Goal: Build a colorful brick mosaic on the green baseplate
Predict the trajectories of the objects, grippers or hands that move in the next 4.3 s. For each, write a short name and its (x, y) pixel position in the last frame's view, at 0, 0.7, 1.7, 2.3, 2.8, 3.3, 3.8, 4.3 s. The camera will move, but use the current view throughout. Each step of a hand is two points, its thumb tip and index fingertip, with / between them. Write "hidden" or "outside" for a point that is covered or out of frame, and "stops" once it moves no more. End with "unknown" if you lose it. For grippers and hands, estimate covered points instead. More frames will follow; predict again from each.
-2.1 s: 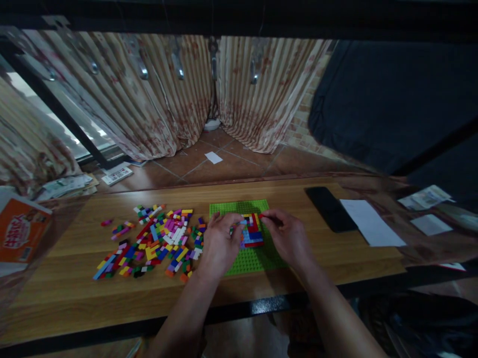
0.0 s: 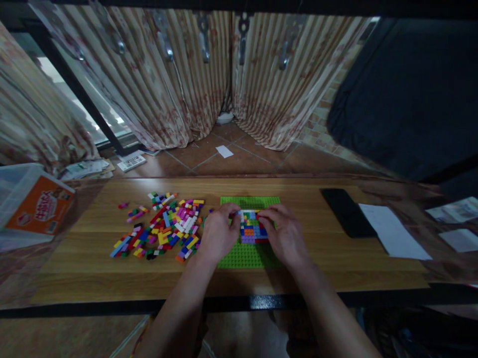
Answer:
left hand: (237, 216)/(243, 213) (238, 218)/(245, 215) (236, 219)/(240, 216) (246, 220)/(252, 219) (243, 221)/(248, 219) (240, 219)/(243, 215) (243, 219)/(243, 218) (192, 199)/(194, 200)
right hand: (262, 216)/(256, 218) (262, 216)/(255, 219) (258, 211)/(259, 208) (261, 210)/(259, 207) (252, 215)/(259, 205) (250, 215)/(258, 206) (249, 217)/(257, 208) (247, 225)/(245, 217)

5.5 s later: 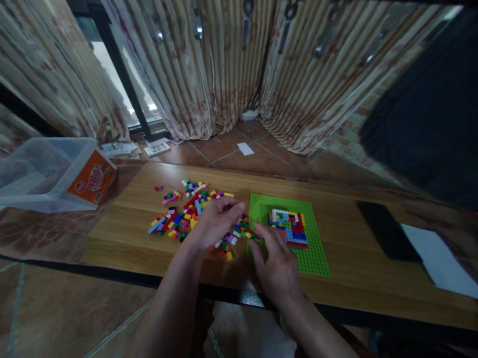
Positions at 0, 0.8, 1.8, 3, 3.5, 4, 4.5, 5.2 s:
small green brick: (252, 234) (277, 224) (303, 219) (289, 216) stops
left hand: (247, 206)/(243, 216) (277, 226)/(272, 229) (272, 215)/(266, 224) (268, 219)/(265, 227) (270, 221)/(267, 230) (277, 220)/(274, 225) (288, 221)/(282, 225) (291, 226)/(284, 232)
right hand: (255, 240)/(250, 224) (273, 229)/(273, 225) (304, 223)/(301, 219) (290, 215)/(288, 211) (287, 215)/(286, 210) (296, 213)/(291, 208) (286, 225)/(275, 217) (287, 229)/(280, 223)

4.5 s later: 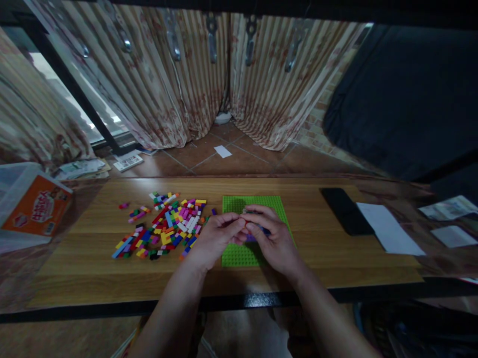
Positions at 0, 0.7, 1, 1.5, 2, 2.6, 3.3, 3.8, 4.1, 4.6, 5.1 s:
small red brick: (245, 224) (248, 224) (255, 221) (261, 214) (261, 215) (261, 214) (260, 215) (262, 215) stops
small yellow brick: hidden hidden hidden hidden hidden (235, 216) (239, 219) (247, 219) (250, 221) (279, 207) (264, 217)
left hand: (249, 221)/(248, 225) (251, 226)/(249, 232) (250, 221)/(249, 228) (243, 215)/(238, 221) (242, 217)/(238, 223) (239, 213)/(241, 214) (241, 218)/(245, 216) (248, 218)/(250, 212) (253, 220)/(252, 210) (241, 220)/(242, 213) (243, 224)/(248, 220)
right hand: (249, 225)/(239, 219) (251, 229)/(245, 224) (261, 222)/(256, 221) (265, 219)/(261, 220) (261, 218)/(262, 219) (262, 212)/(262, 211) (265, 211)/(263, 208) (259, 219)/(252, 216) (252, 224)/(246, 221) (278, 210)/(278, 210) (264, 219)/(264, 218)

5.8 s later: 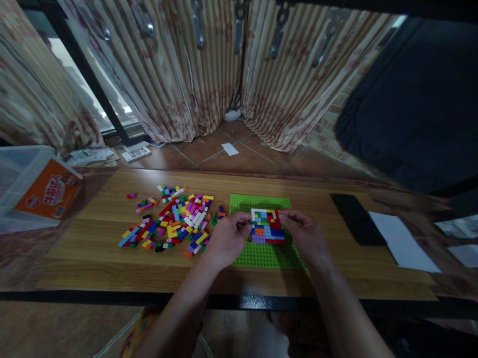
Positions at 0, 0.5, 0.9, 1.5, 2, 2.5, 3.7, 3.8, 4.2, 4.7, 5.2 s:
left hand: (249, 227)/(256, 221) (249, 227)/(256, 221) (250, 229)/(257, 223) (210, 216)/(219, 212) (207, 220)/(217, 217) (216, 214)/(222, 214) (274, 221)/(277, 220) stops

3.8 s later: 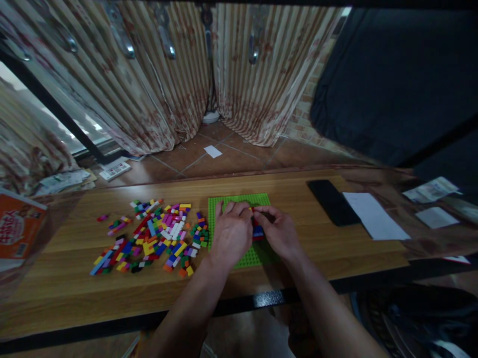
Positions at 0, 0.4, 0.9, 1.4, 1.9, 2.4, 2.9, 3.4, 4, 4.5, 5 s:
left hand: (250, 219)/(254, 218) (249, 219)/(253, 219) (248, 219)/(253, 217) (249, 219)/(253, 217) (247, 219)/(252, 216) (246, 220)/(253, 213) (246, 222)/(253, 212) (231, 222)/(238, 199) (178, 208)/(178, 198) (171, 210)/(173, 202) (191, 213)/(195, 210)
right hand: (255, 213)/(251, 212) (253, 215)/(251, 212) (254, 215)/(251, 212) (255, 214)/(251, 212) (252, 214)/(250, 212) (251, 214)/(252, 211) (249, 214)/(252, 211) (266, 212)/(264, 207) (213, 254)/(203, 254) (201, 250)/(194, 246) (205, 249)/(194, 244)

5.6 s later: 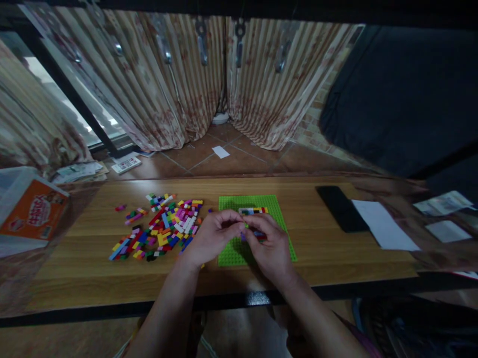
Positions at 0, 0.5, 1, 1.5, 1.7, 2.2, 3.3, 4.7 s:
small lime brick: (246, 226) (263, 218) (260, 220) (260, 219) (260, 220) hidden hidden hidden
left hand: (246, 227)/(247, 228) (252, 224)/(255, 228) (258, 232)/(262, 233) (261, 236)/(264, 233) (261, 239)/(266, 231) (261, 240)/(265, 229) (260, 244)/(266, 228) (200, 214)/(207, 210)
right hand: (247, 228)/(240, 222) (267, 221)/(262, 219) (263, 221)/(260, 219) (264, 221)/(261, 220) (264, 219)/(262, 216) (264, 217)/(264, 209) (257, 217)/(260, 211) (256, 229)/(261, 209)

